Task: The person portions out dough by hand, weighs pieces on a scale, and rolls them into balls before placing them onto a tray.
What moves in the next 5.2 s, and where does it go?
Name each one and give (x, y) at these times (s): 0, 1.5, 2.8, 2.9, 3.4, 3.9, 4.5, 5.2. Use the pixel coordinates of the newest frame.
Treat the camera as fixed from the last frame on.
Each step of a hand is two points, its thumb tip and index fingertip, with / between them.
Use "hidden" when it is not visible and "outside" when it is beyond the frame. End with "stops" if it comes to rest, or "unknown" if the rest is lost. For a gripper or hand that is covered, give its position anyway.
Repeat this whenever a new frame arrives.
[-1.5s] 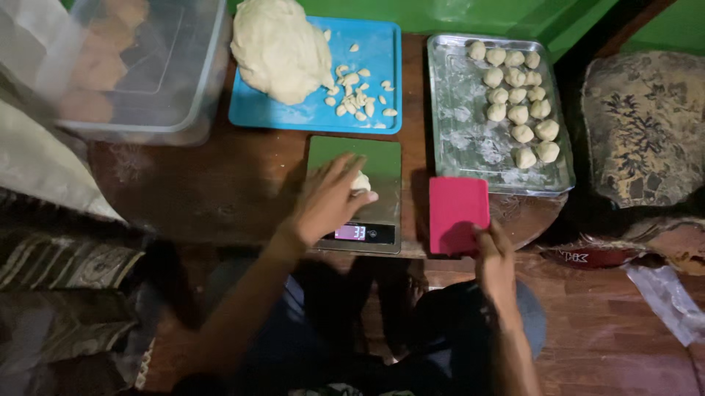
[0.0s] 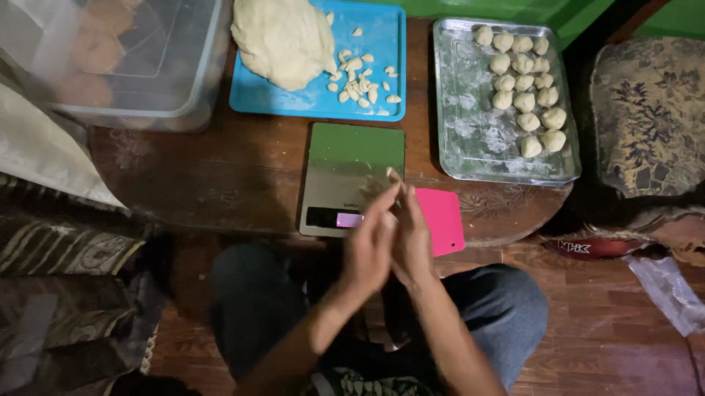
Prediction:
pink plastic dough scraper: (441, 221) (441, 221) (433, 222) (432, 221) (395, 176) (360, 149) (434, 154) (469, 176)
left hand: (326, 187)/(359, 198) (319, 196)/(318, 177) (349, 186)/(345, 163) (356, 186)/(355, 160) (357, 190)/(360, 171) (343, 193)/(353, 178) (375, 184)/(369, 169) (389, 81)/(374, 62)
right hand: (412, 193)/(388, 175) (359, 175)/(351, 172) (441, 239)/(474, 235) (433, 241)/(473, 230) (391, 206)/(400, 209) (369, 199)/(369, 183) (442, 168)/(436, 166) (474, 196)/(472, 197)

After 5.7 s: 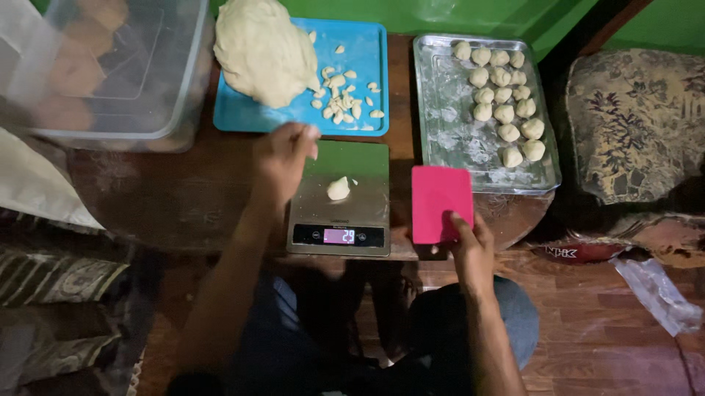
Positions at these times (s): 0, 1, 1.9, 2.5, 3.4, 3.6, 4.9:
pink plastic dough scraper: (442, 205) (434, 225) (353, 177) (383, 173) (413, 217) (421, 228) (421, 228)
small dough ball: (338, 189) (310, 175) (327, 181) (334, 167) (424, 212) (452, 226) (493, 130)
left hand: (317, 137)/(316, 148) (307, 179)/(319, 163) (331, 196)/(334, 174) (318, 152)/(340, 156) (441, 212)/(438, 180) (437, 187)/(428, 145) (377, 194)/(383, 177)
right hand: (455, 219)/(453, 210) (444, 243)/(444, 229) (365, 188)/(378, 209) (392, 205)/(412, 185) (457, 200)/(440, 186) (473, 200)/(449, 182) (510, 142)/(509, 115)

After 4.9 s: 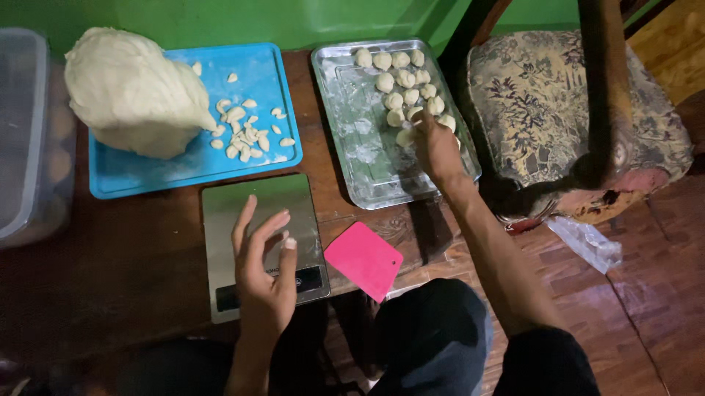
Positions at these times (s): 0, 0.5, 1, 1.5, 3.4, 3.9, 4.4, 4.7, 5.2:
left hand: (287, 248)/(290, 226) (254, 223)/(262, 218) (172, 109)/(165, 81) (175, 107)/(166, 78) (264, 213)/(250, 172) (318, 288)/(273, 211) (264, 283)/(236, 205) (238, 272)/(211, 216) (333, 305)/(272, 216)
right hand: (424, 146)/(416, 120) (340, 166)/(329, 164) (188, 143)/(164, 94) (227, 134)/(210, 122) (280, 205)/(269, 187) (292, 243)/(245, 230) (309, 240)/(258, 201) (260, 233)/(232, 221) (317, 195)/(272, 192)

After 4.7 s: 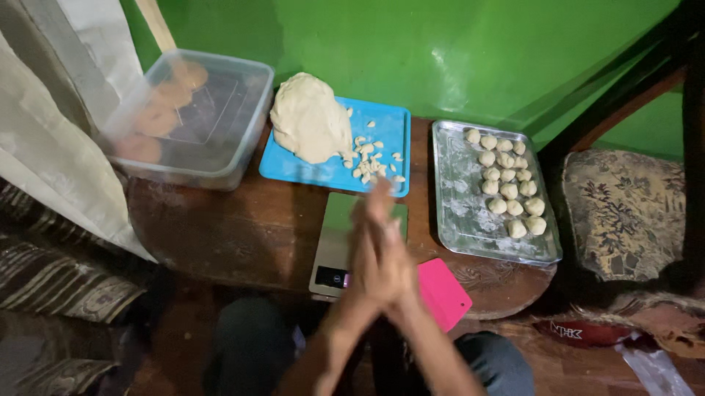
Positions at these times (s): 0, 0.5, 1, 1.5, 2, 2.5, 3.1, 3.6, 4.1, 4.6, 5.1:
small dough ball: hidden hidden (383, 250) (385, 239) (377, 279) (363, 221) (357, 228) stops
left hand: (393, 232)/(390, 191) (439, 287)/(416, 209) (366, 224)/(365, 189) (379, 240)/(381, 247) (386, 254)/(365, 221) (308, 252)/(306, 238) (311, 263)/(315, 261) (324, 272)/(325, 266) (406, 303)/(409, 279) (346, 256)/(352, 247) (354, 164)/(363, 162)
right hand: (402, 219)/(383, 206) (434, 214)/(399, 203) (390, 224)/(374, 229) (432, 231)/(385, 233) (381, 260)/(367, 255) (380, 227)/(379, 206) (422, 242)/(421, 235) (433, 275)/(427, 267) (409, 284)/(400, 289) (428, 308)/(425, 297) (455, 306)/(475, 308)

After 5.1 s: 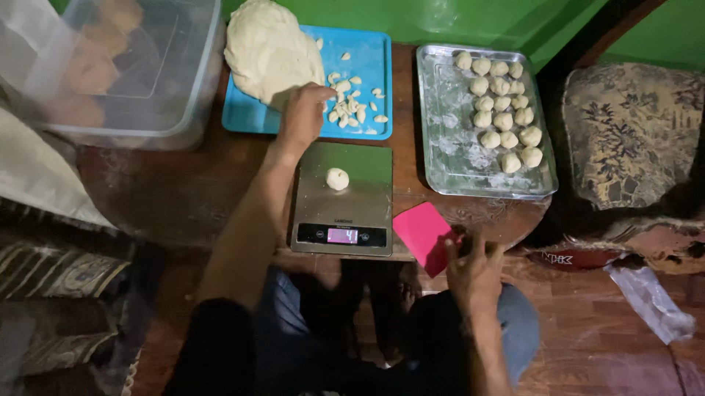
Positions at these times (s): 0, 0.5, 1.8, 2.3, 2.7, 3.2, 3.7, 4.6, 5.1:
pink plastic dough scraper: (425, 235) (420, 251) (351, 140) (434, 180) (433, 187) (434, 182) (390, 177) (358, 174) (348, 143)
left hand: (330, 106)/(339, 102) (331, 178)/(342, 155) (346, 204)/(335, 176) (362, 194)/(367, 190) (368, 120)/(365, 122) (322, 163)/(322, 165) (346, 202)/(349, 188) (345, 197)/(351, 183) (338, 200)/(339, 182)
right hand: (448, 248)/(469, 248) (432, 266)/(454, 252) (362, 173)/(373, 141) (449, 193)/(451, 184) (444, 209)/(444, 197) (448, 210)/(450, 199) (416, 204)/(421, 190) (377, 219)/(383, 193) (355, 174)/(367, 149)

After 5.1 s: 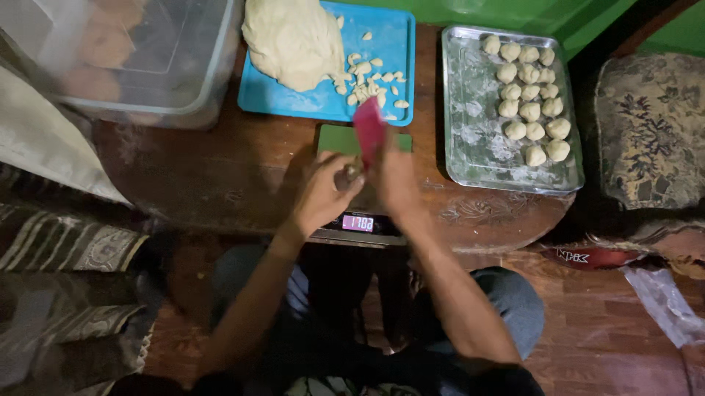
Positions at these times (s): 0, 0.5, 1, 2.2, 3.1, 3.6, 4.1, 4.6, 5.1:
pink plastic dough scraper: (370, 132) (450, 168) (456, 184) (448, 227) (378, 163) (443, 218) (481, 213) stops
small dough ball: (349, 173) (353, 172) (357, 171) (359, 179) (346, 148) (388, 213) (446, 237) (452, 228) hidden
left hand: (352, 188)/(353, 170) (378, 178)/(385, 170) (353, 84)/(349, 64) (364, 191)/(363, 170) (341, 164)/(358, 135) (389, 189)/(397, 221) (452, 221)/(450, 167) (453, 185)/(442, 147) (442, 227)/(449, 210)
right hand: (370, 163)/(383, 137) (460, 184)/(464, 171) (466, 203)/(466, 195) (468, 243)/(470, 223) (386, 183)/(390, 166) (475, 223)/(479, 208) (475, 216)/(451, 194) (455, 225)/(445, 214) (555, 172)/(562, 174)

